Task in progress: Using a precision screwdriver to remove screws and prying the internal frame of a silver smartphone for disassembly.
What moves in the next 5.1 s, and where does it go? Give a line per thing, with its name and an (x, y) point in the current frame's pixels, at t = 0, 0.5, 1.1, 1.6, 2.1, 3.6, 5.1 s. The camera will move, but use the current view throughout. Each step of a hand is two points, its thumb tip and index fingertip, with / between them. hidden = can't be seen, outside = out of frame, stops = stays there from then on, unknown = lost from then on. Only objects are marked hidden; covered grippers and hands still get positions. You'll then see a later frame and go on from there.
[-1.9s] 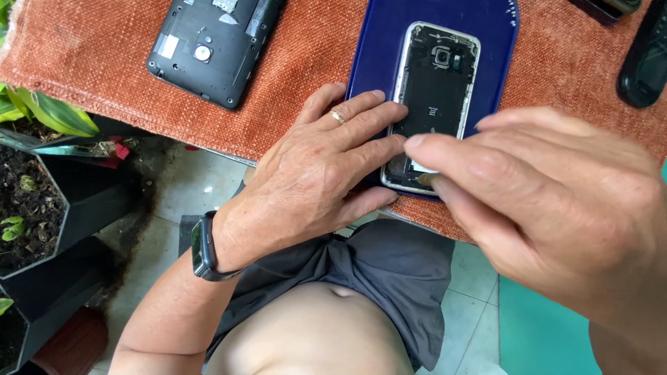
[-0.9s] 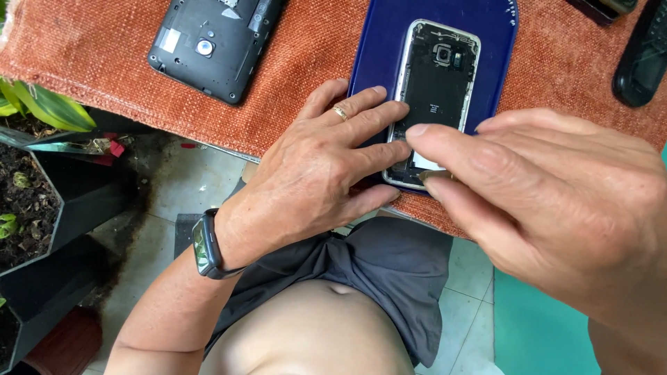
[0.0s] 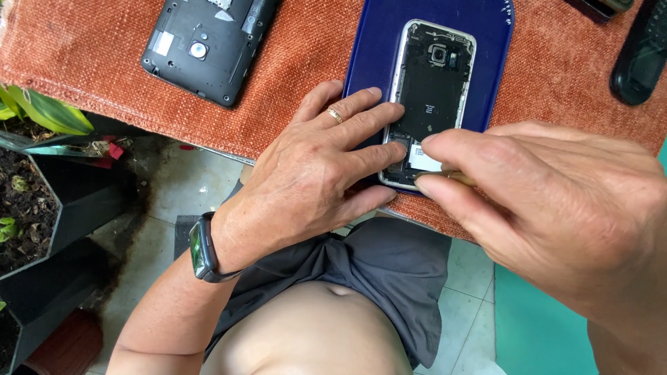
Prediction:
gold precision screwdriver: (456, 177) (524, 195) (580, 209) (592, 41) (584, 39) (586, 34) (572, 22)
left hand: (394, 191)/(402, 151) (402, 198)/(401, 159) (409, 188)/(407, 133) (397, 166)/(396, 123) (398, 166)/(395, 127) (402, 159)/(396, 123) (485, 15)/(456, 26)
right hand: (424, 159)/(436, 153) (427, 233)/(435, 213) (621, 133)/outside (610, 35)/outside (596, 18)/outside (598, 20)/outside (586, 9)/outside

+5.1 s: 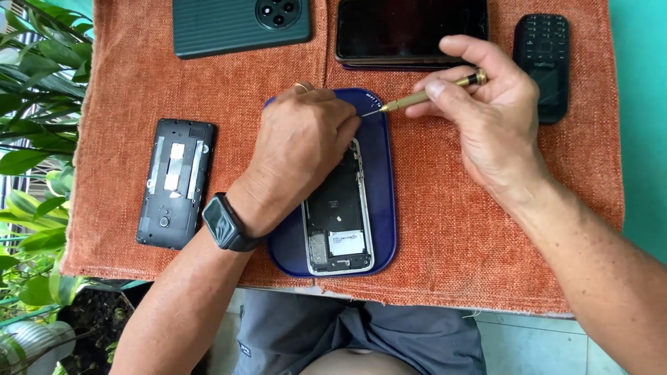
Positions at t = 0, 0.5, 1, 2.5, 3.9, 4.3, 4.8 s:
gold precision screwdriver: (425, 96) (434, 104) (448, 105) (454, 84) (434, 102) (422, 118) (362, 110)
left hand: (357, 114)/(340, 130) (310, 90)/(315, 91) (352, 106)/(371, 102) (339, 115)/(357, 121) (265, 223)/(265, 215) (263, 228)/(260, 221) (264, 228)/(258, 220)
right hand: (426, 86)/(438, 44) (435, 87)/(445, 46) (459, 78)/(459, 43) (459, 72)/(483, 23) (437, 89)/(457, 44) (420, 102)/(438, 58) (358, 94)/(374, 52)

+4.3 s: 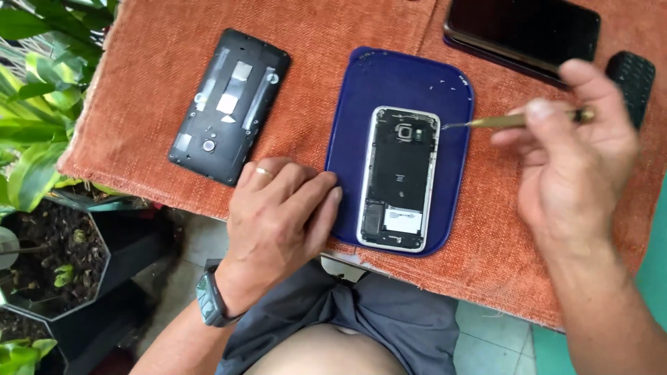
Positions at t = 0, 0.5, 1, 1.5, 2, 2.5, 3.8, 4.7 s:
gold precision screwdriver: (519, 121) (461, 95) (448, 100) (449, 101) (448, 100) (447, 102) (446, 104) (465, 107)
left hand: (340, 186)/(335, 177) (340, 187)/(332, 176) (346, 179)/(339, 168) (346, 181)/(338, 168) (345, 180)/(339, 168) (345, 180)/(339, 168) (346, 181)/(339, 171) (387, 140)/(386, 102)
right hand: (528, 105)/(562, 66) (468, 76)/(499, 37) (452, 80)/(480, 44) (452, 80)/(480, 45) (453, 80)/(479, 45) (452, 83)/(481, 44) (450, 95)/(488, 40) (472, 99)/(511, 40)

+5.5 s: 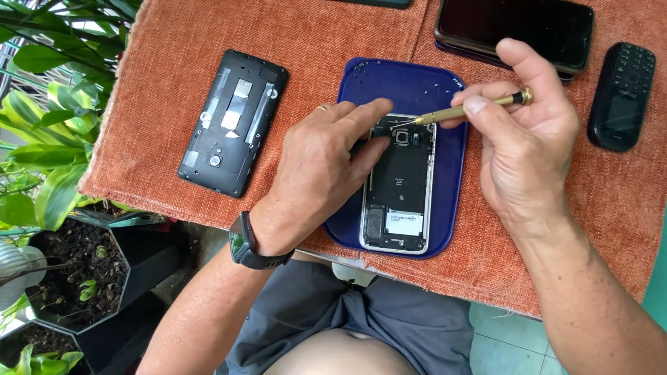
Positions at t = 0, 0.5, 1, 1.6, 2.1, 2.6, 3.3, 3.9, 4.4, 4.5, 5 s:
gold precision screwdriver: (462, 110) (463, 107) (468, 112) (458, 115) (460, 112) (457, 117) (467, 120) (468, 119) (468, 121) (470, 121) (476, 114)
left hand: (385, 138)/(385, 103) (383, 125)/(386, 122) (363, 100)/(375, 119) (367, 97)/(382, 115) (368, 91)/(384, 108) (370, 86)/(385, 102) (371, 80)/(387, 89) (375, 82)/(391, 91) (378, 81)/(394, 89) (379, 82)/(395, 91) (378, 80)/(400, 87)
right hand: (468, 98)/(500, 42) (471, 97)/(508, 40) (480, 106)/(528, 48) (466, 106)/(507, 72) (466, 105)/(510, 73) (462, 114)/(501, 85) (469, 120)/(517, 95) (466, 118)/(515, 95) (471, 121)/(511, 104) (471, 121)/(512, 103) (474, 109)/(520, 90)

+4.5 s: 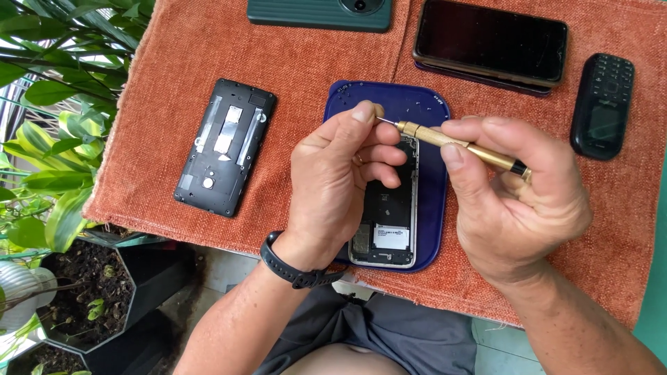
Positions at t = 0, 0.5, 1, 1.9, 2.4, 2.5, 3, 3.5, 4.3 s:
gold precision screwdriver: (454, 145) (460, 138) (438, 119) (378, 112) (375, 112) (375, 112) (371, 113) (366, 108) hidden
left hand: (367, 109)/(384, 115) (366, 107)/(388, 112) (309, 204)/(317, 185) (350, 251)/(355, 224) (350, 251)/(352, 225) (350, 251)/(352, 225) (349, 252)/(351, 226) (348, 253)/(349, 226) (362, 275)/(357, 229)
right hand: (456, 144)/(492, 127) (458, 133)/(499, 115) (422, 106)/(445, 61) (372, 104)/(338, 61) (368, 104)/(334, 64) (367, 104)/(334, 65) (372, 109)/(328, 64) (356, 106)/(325, 72) (344, 103)/(323, 95)

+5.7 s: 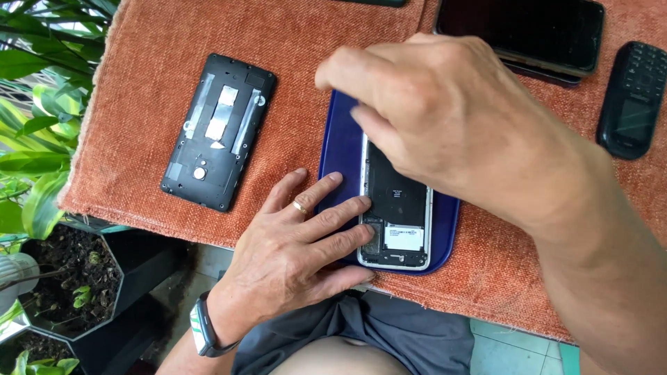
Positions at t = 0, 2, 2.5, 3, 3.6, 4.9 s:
left hand: (374, 277)/(370, 231) (355, 312)/(357, 267) (355, 315)/(360, 268) (357, 312)/(359, 268) (362, 309)/(361, 267) (379, 274)/(377, 234)
right hand: (360, 84)/(342, 84) (382, 82)/(337, 54) (373, 67)/(352, 58) (376, 77)/(331, 64) (365, 83)/(332, 66) (370, 74)/(352, 59)

